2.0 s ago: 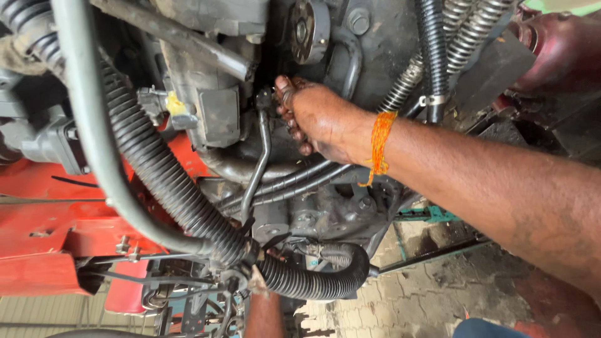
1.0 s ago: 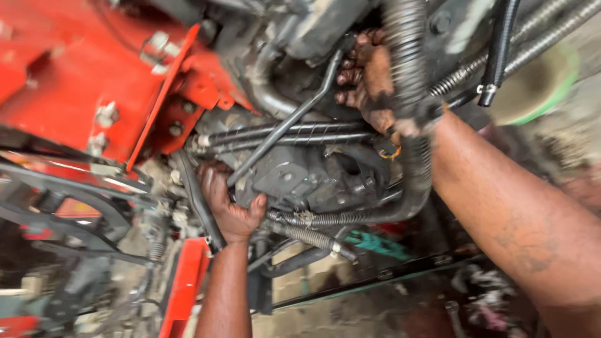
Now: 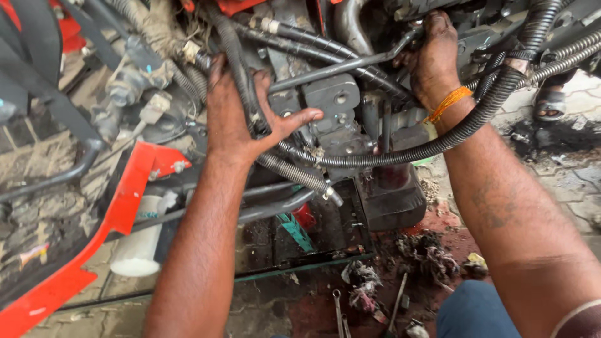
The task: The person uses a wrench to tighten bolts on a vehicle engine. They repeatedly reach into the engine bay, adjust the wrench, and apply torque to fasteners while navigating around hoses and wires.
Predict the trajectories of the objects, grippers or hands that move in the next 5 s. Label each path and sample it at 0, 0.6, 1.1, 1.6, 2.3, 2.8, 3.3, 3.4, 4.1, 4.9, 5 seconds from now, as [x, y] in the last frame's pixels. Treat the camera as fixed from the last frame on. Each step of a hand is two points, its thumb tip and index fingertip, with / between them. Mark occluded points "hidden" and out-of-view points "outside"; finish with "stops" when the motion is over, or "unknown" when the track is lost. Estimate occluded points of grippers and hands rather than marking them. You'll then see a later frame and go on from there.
bent grey metal pipe with banjo end: [338, 69] [338, 69] [338, 69] [338, 69] [338, 69] [321, 71] [302, 73] [314, 73] [378, 37] stops
left hand: [322, 118]/[270, 86] [323, 119]/[269, 79] [322, 112]/[278, 77] [326, 111]/[272, 66] [353, 107]/[303, 69] unknown
right hand: [433, 13]/[418, 14] [408, 60]/[418, 29] [411, 61]/[410, 45] [411, 50]/[453, 5] [412, 50]/[411, 29] unknown

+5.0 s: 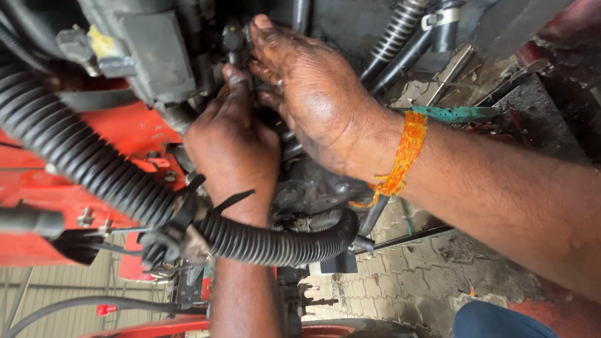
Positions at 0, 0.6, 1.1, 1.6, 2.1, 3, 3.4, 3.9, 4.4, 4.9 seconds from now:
bent grey metal pipe with banjo end: [234, 59] [234, 60] [231, 159] [234, 154] [225, 164] [211, 185] stops
left hand: [242, 106]/[238, 63] [250, 110]/[229, 64] [293, 84]/[294, 93] [294, 82]/[269, 69] [274, 71]/[275, 64] [259, 89]/[237, 76] [268, 97]/[242, 88] [215, 73]/[119, 82] [232, 75]/[124, 68] [242, 72]/[125, 68]
right hand: [267, 26]/[236, 37] [246, 45]/[233, 63] [264, 14]/[256, 23] [259, 31]/[263, 41] [268, 12]/[262, 33] [268, 10]/[262, 38] outside/[262, 50] [269, 5]/[260, 29] [261, 0]/[257, 46] [262, 0]/[258, 36]

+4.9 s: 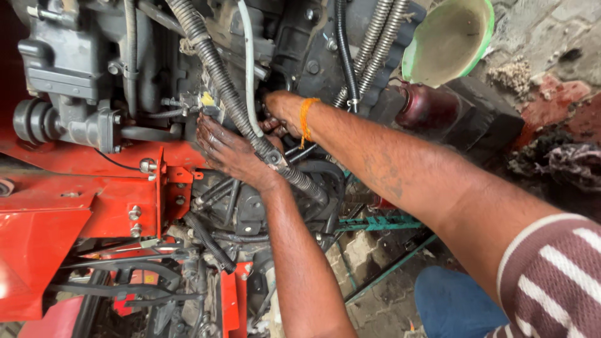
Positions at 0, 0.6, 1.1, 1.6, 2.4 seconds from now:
left hand: [258, 126]/[199, 116] [263, 129]/[201, 118] [260, 124]/[202, 118] [256, 119]/[200, 117] [264, 113]/[203, 105]
right hand: [261, 96]/[257, 113] [263, 96]/[255, 110] [266, 97]/[257, 106] [261, 91]/[260, 102] [286, 82]/[280, 86]

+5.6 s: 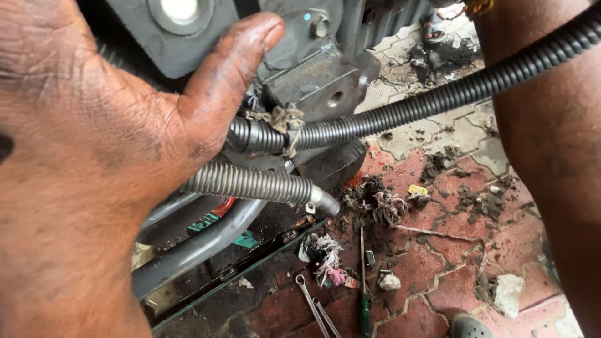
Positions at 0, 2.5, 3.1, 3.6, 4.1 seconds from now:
left hand: [215, 105]/[133, 26] [218, 96]/[141, 15] [205, 110]/outside [252, 71]/outside [250, 70]/outside

